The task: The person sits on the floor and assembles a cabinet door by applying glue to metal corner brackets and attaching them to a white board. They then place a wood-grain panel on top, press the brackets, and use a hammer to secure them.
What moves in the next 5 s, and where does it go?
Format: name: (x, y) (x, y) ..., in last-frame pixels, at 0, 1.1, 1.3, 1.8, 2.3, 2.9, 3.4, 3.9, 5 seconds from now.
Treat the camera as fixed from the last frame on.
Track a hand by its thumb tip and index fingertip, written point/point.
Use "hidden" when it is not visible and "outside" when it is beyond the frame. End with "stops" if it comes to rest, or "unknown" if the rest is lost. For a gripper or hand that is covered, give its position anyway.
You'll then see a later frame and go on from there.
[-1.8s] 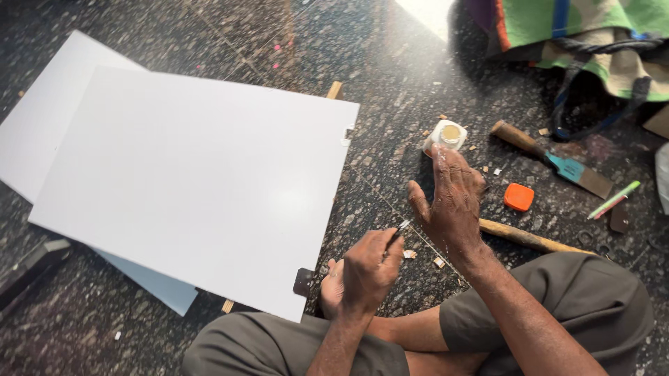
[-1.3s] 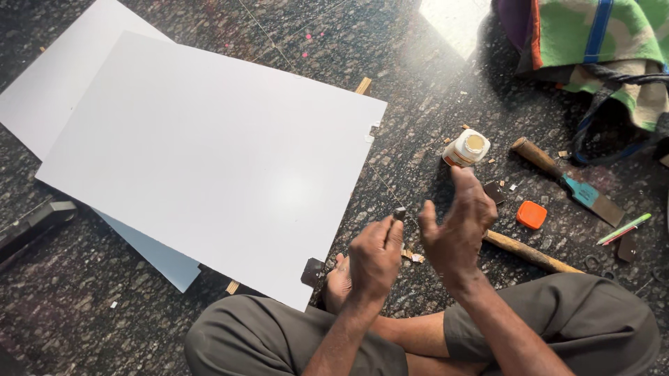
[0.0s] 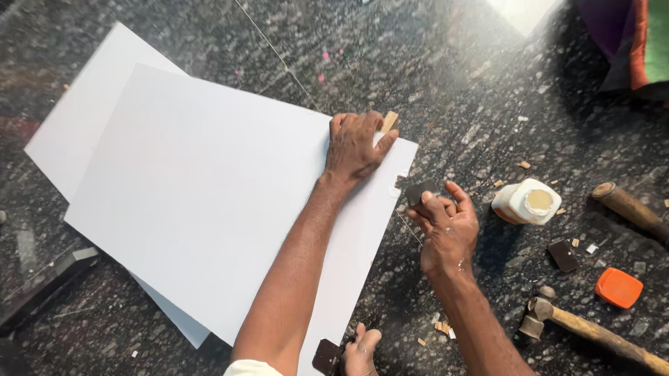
dark metal hinge bracket: (420, 193) (415, 193) (416, 193) (415, 198) (413, 197) (414, 193) (413, 194) (414, 195) (405, 196)
left hand: (395, 134)/(380, 131) (404, 136)/(384, 129) stops
right hand: (426, 197)/(447, 184) (421, 197)/(442, 181) (420, 196)/(445, 178) (421, 204)/(443, 187) (421, 202)/(438, 173) (422, 194)/(437, 166) (427, 192)/(417, 182) (426, 193)/(416, 182) (412, 194)/(412, 179)

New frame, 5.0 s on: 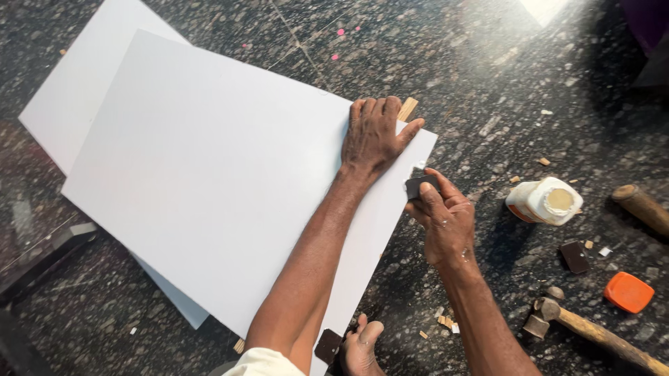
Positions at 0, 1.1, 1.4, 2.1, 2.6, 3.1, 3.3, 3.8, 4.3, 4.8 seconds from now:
dark metal hinge bracket: (419, 188) (413, 178) (416, 172) stops
left hand: (425, 124)/(402, 113) (422, 122)/(400, 115) (423, 123)/(399, 114) (390, 106)/(388, 96) (384, 140)/(376, 105) (378, 136)/(367, 100) stops
right hand: (425, 186)/(425, 170) (420, 173)/(428, 163) (420, 171)/(435, 162) (443, 183)/(449, 151) (459, 175)/(424, 160) (448, 183)/(424, 157) (445, 186)/(424, 156) (410, 192)/(423, 148) (405, 176)/(432, 121) (443, 184)/(430, 165)

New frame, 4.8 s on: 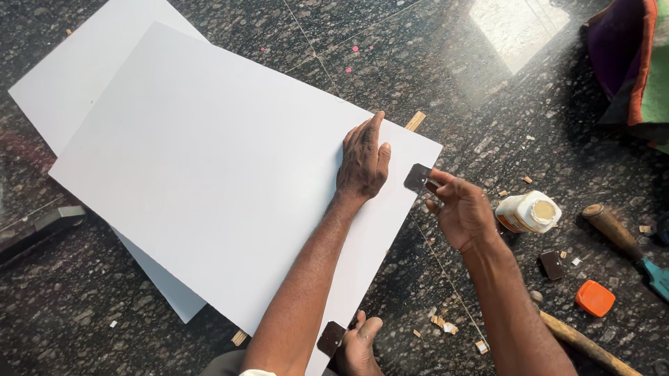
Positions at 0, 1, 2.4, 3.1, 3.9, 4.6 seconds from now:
door panel with white and wood-grain faces: (246, 188) (246, 188) (346, 180) (372, 158) (361, 159) (360, 161)
dark metal hinge bracket: (417, 178) (417, 178) (334, 340) (364, 322) (368, 318) (372, 317)
left hand: (385, 145)/(377, 112) (328, 176)/(322, 154) (290, 309)/(300, 287) (312, 291)/(327, 274) (314, 290)/(330, 273) (318, 289)/(334, 274)
right hand: (442, 192)/(428, 176) (430, 238)/(425, 229) (429, 300)/(395, 280) (410, 360)/(372, 307) (370, 341)/(366, 302) (371, 324)/(418, 262)

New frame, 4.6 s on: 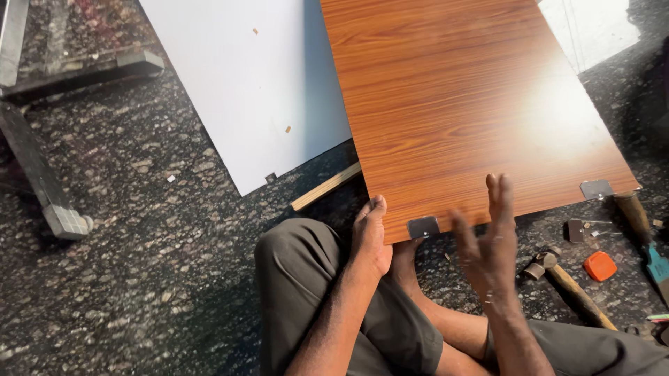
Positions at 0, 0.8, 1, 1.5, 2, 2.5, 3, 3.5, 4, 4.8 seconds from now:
door panel with white and wood-grain faces: (458, 89) (444, 77) (436, 86) (445, 84) (484, 93) (495, 100) stops
dark metal hinge bracket: (423, 227) (414, 231) (407, 233) (400, 232) (420, 235) stops
left hand: (378, 195)/(389, 190) (372, 203)/(381, 196) (364, 202)/(372, 195) (359, 201)/(368, 195) (399, 240)/(383, 217) (517, 260)/(578, 284) (491, 253)/(527, 269) (523, 267)/(546, 246) (529, 240)/(551, 268) (490, 251)/(496, 280)
right hand: (445, 217)/(493, 181) (599, 209)/(654, 186) (602, 212)/(645, 177) (585, 205)/(616, 165) (586, 277)/(567, 279) (570, 265)/(610, 253) (549, 271)/(562, 235) outside/(580, 268) (530, 300)/(530, 260) (468, 317)/(468, 307)

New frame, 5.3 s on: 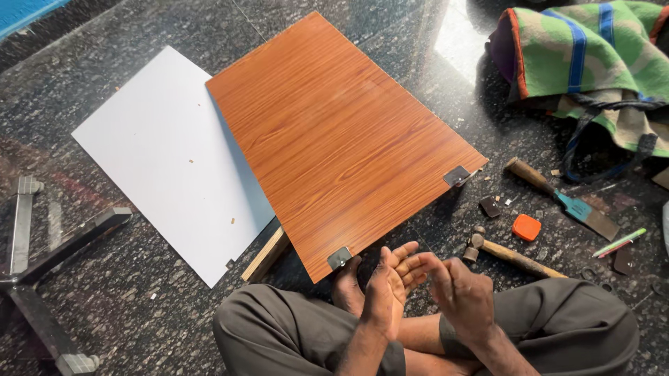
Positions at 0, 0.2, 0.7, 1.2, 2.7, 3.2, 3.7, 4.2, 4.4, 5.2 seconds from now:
left hand: (382, 248)/(418, 245) (387, 255)/(416, 244) (420, 231)/(421, 229) (390, 232)/(425, 232) (430, 272)/(430, 220) (442, 288)/(442, 233) (435, 274)/(415, 233) (459, 321)/(469, 303) (393, 253)/(402, 231) (424, 236)/(428, 242)
right hand: (429, 268)/(433, 271) (455, 248)/(430, 255) (462, 270)/(438, 229) (425, 272)/(419, 239) (479, 246)/(444, 244) (455, 232)/(441, 251) (422, 252)/(415, 232) (469, 226)/(458, 233) (431, 258)/(437, 232) (487, 259)/(417, 246)

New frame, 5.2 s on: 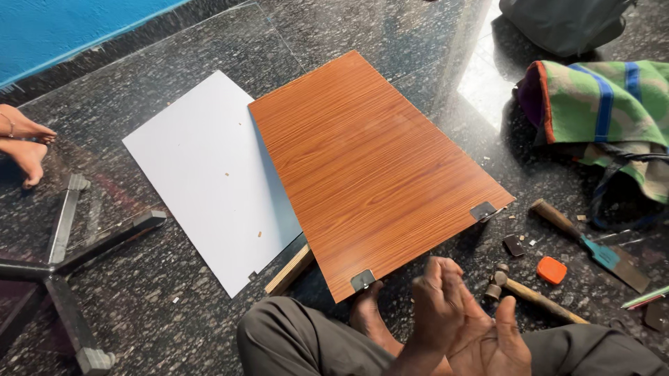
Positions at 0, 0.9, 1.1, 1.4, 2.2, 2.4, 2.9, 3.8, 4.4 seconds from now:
dark metal hinge bracket: (363, 281) (363, 281) (363, 281) (363, 281) (363, 281) (363, 281) (360, 292) outside outside
left hand: (453, 266)/(456, 272) (407, 269)/(436, 302) (456, 297)/(442, 267) (392, 275)/(425, 302) (419, 243)/(403, 220) (333, 200)/(313, 188) (287, 183)/(293, 193) outside (665, 294)/(621, 309)
right hand: (515, 295)/(444, 275) (480, 328)/(448, 287) (502, 314)/(437, 288) (479, 325)/(422, 301) (505, 290)/(452, 285) (495, 244)/(479, 223) (437, 130)/(449, 146) unknown

